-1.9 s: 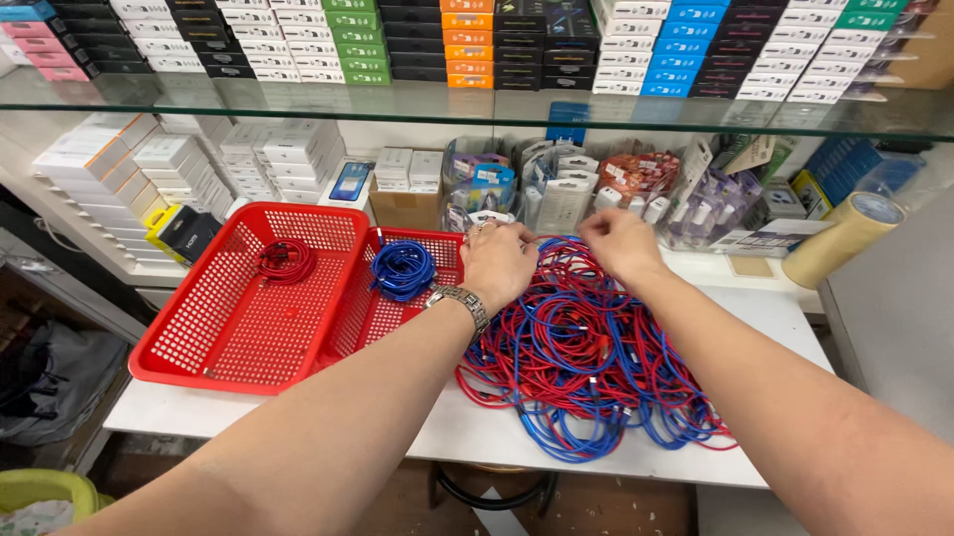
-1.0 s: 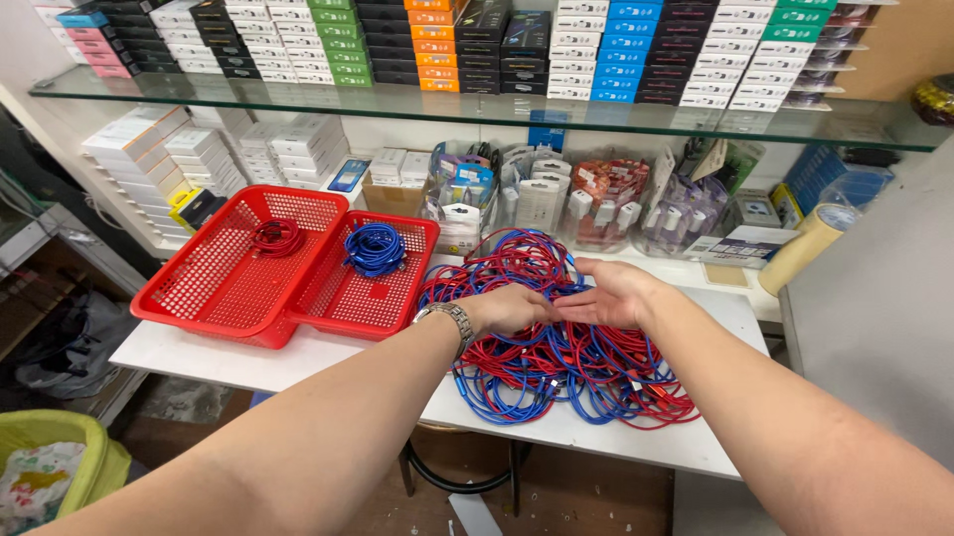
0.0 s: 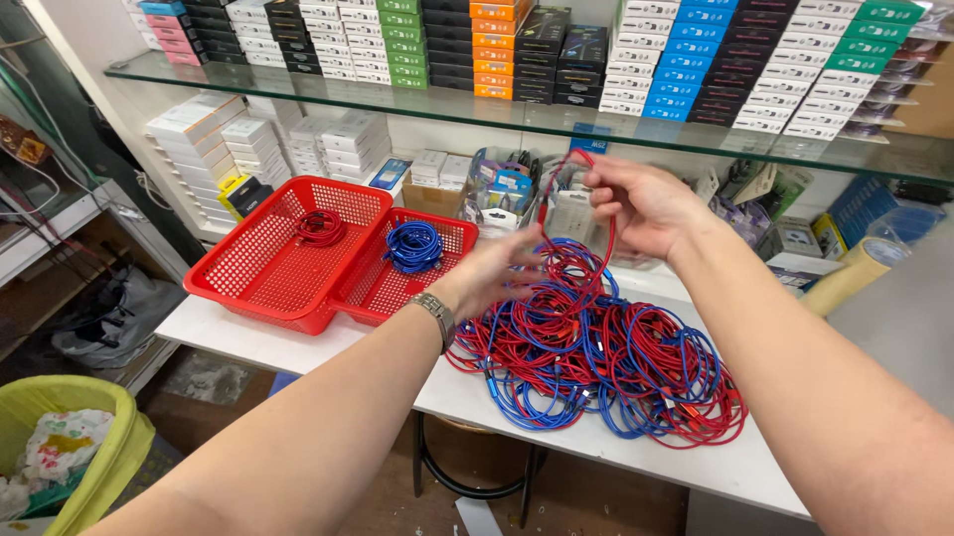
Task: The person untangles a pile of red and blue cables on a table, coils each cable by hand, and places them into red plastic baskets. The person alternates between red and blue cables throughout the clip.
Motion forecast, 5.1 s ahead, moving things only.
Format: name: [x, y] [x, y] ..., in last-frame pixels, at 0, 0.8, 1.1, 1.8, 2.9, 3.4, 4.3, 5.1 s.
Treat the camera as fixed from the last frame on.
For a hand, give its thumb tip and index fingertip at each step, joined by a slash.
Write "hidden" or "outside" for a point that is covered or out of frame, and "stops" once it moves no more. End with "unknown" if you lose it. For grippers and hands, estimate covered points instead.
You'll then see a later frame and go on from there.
red charging cable: [578, 158] [599, 186] [567, 188] [544, 242] [460, 245] [477, 228] [430, 270] [530, 232]
left hand: [540, 235]/[540, 242] [522, 212]/[534, 223] [423, 190]/[438, 190] [448, 200]/[481, 209] [458, 198]/[477, 198] [446, 182]/[458, 188] [442, 179]/[459, 214] [495, 211]/[497, 231]
right hand: [595, 163]/[573, 161] [665, 183]/[643, 184] [720, 203]/[715, 210] [612, 244]/[602, 248] [505, 275]/[506, 290] [535, 335]/[541, 353] [647, 312]/[643, 319] [559, 251]/[554, 234]

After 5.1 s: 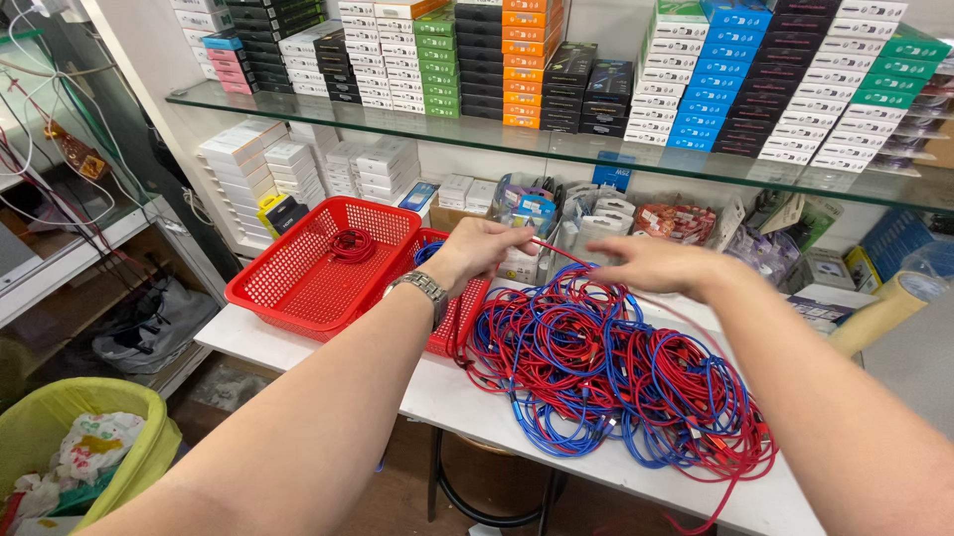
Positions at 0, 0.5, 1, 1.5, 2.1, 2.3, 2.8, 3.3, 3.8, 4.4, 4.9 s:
red charging cable: [563, 253] [570, 166] [582, 182] [516, 237] [563, 235] [558, 203] [565, 246] [527, 229] [564, 239] [533, 296] [539, 197]
left hand: [531, 231]/[532, 251] [499, 177]/[508, 201] [520, 181]/[548, 200] [533, 178]/[547, 192] [568, 197]/[572, 231] [558, 149]/[575, 164] [571, 227]/[581, 264] [540, 182]/[554, 189] [573, 187]/[589, 229] [547, 269]/[528, 295] [527, 155]/[551, 169]
right hand: [591, 273]/[587, 257] [664, 197]/[646, 207] [673, 222]/[658, 228] [522, 319]/[513, 351] [652, 220]/[649, 227] [550, 291]/[534, 304] [651, 214]/[646, 229] [531, 293]/[505, 314] [648, 234]/[637, 247] [577, 296]/[562, 306] [595, 256]/[578, 261]

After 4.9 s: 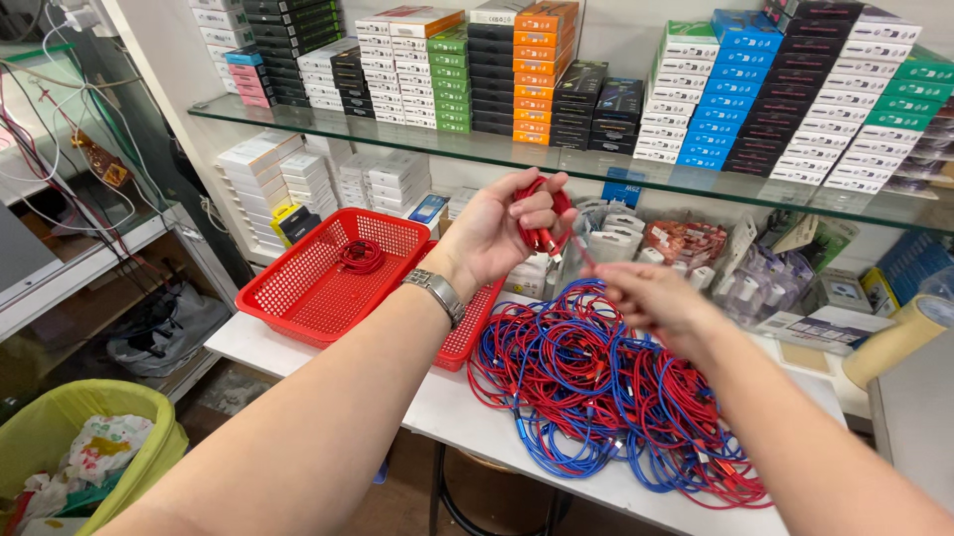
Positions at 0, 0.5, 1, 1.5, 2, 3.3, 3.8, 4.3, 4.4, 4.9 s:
red charging cable: [544, 213] [559, 297] [585, 284] [586, 268] [597, 273] [586, 301] [506, 272] [382, 232] [367, 234] [364, 253]
left hand: [532, 172]/[556, 186] [564, 274]/[560, 309] [574, 277]/[573, 292] [575, 260]/[571, 271] [588, 267]/[592, 278] [580, 293]/[567, 286] [484, 270]/[479, 263] [362, 227]/[359, 227] [348, 225]/[343, 225] [352, 253]/[348, 249]
right hand: [599, 273]/[583, 277] [585, 289]/[575, 301] [608, 267]/[594, 274] [649, 287]/[630, 280] [640, 279]/[635, 275] [605, 303]/[596, 297] [523, 273]/[518, 271] [402, 235]/[406, 227] [391, 239]/[398, 230] [379, 260]/[389, 249]

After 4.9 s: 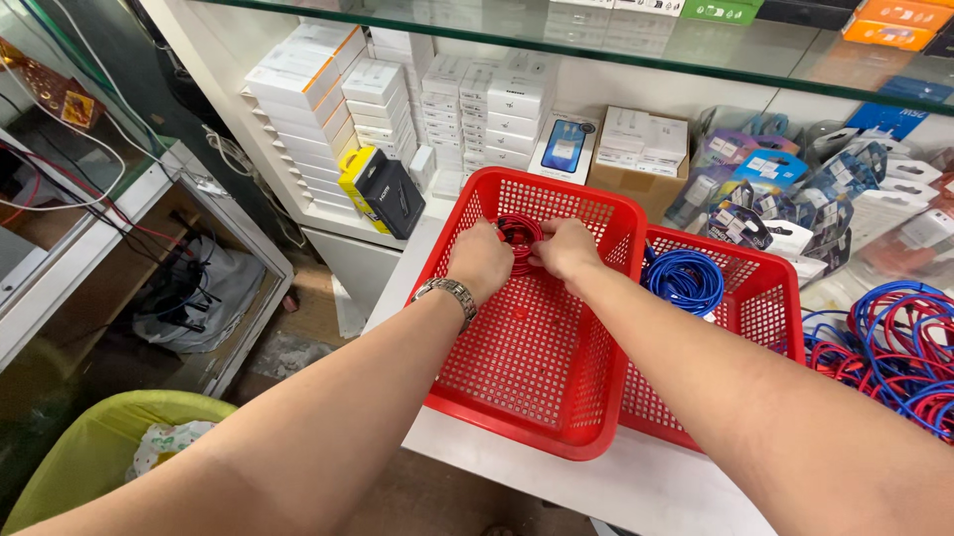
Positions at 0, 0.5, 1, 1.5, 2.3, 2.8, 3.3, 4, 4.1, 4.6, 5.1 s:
red charging cable: [519, 241] [527, 247] [536, 253] stops
left hand: [502, 243]/[487, 232] [559, 208]/[535, 169] [855, 265]/[835, 224] outside outside outside outside outside outside outside outside
right hand: [535, 246]/[539, 225] [578, 209]/[580, 195] [867, 260]/[832, 255] outside outside outside outside outside outside outside outside

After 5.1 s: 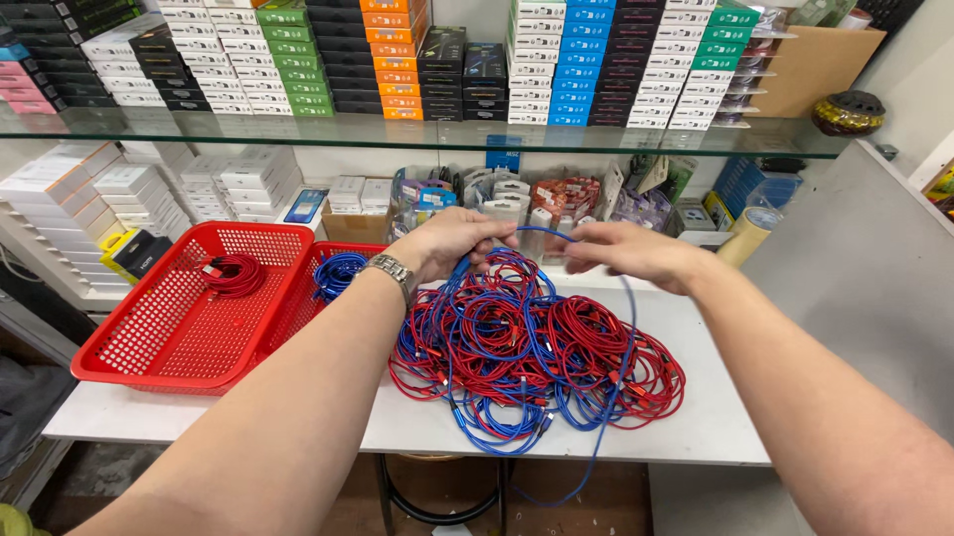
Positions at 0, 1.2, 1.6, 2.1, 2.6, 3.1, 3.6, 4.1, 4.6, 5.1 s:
blue charging cable: [544, 231] [519, 169] [519, 193] [495, 231] [507, 202] [513, 248] [493, 234] [537, 274] [484, 280] [482, 216]
left hand: [514, 223]/[516, 246] [496, 149]/[528, 170] [515, 142]/[538, 141] [501, 235]/[516, 256] [495, 148]/[536, 153] [516, 221]/[524, 265] [510, 184]/[527, 199] [538, 217]/[544, 250] [489, 277]/[476, 287] [471, 169]/[487, 180]
right hand: [576, 251]/[572, 260] [592, 217]/[579, 225] [499, 286]/[486, 300] [560, 179]/[538, 200] [522, 284]/[504, 307] [577, 186]/[565, 200] [499, 305]/[477, 334] [579, 239]/[570, 251] [536, 294]/[523, 307] [491, 285]/[473, 289]

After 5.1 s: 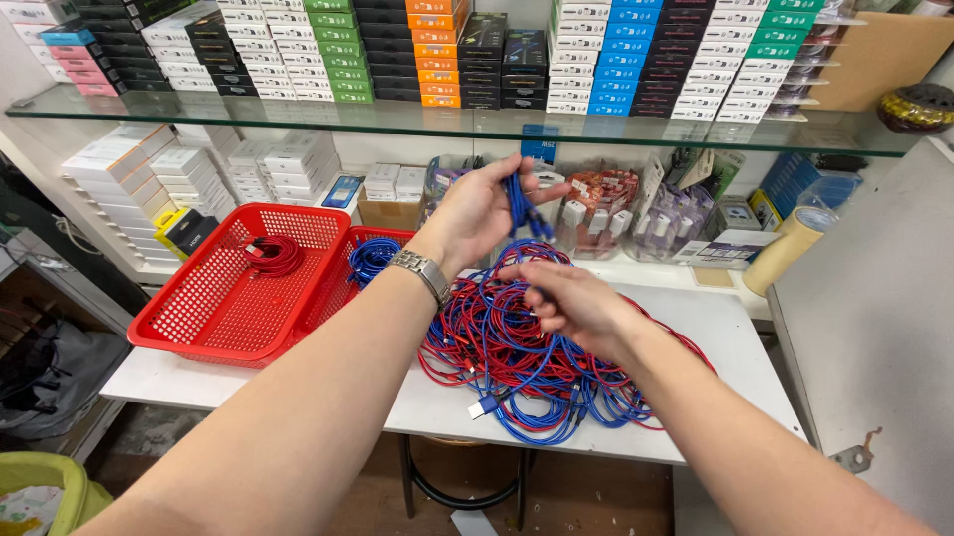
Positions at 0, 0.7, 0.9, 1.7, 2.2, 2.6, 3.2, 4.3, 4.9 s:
blue charging cable: [520, 203] [518, 261] [544, 249] [585, 243] [546, 240] [471, 270] [372, 286] [362, 300] [362, 300]
left hand: [512, 155]/[528, 166] [523, 209]/[523, 227] [534, 237]/[535, 244] [571, 238]/[573, 244] [534, 240]/[527, 243] [466, 260]/[464, 259] [356, 291]/[345, 283] [428, 259]/[427, 260] [568, 274]/[565, 280]
right hand: [526, 273]/[508, 276] [551, 248]/[538, 251] [562, 242]/[549, 243] [608, 237]/[587, 235] [556, 243]/[553, 209] [492, 265]/[477, 259] [397, 287]/[398, 283] [424, 253]/[422, 260] [596, 313]/[608, 312]

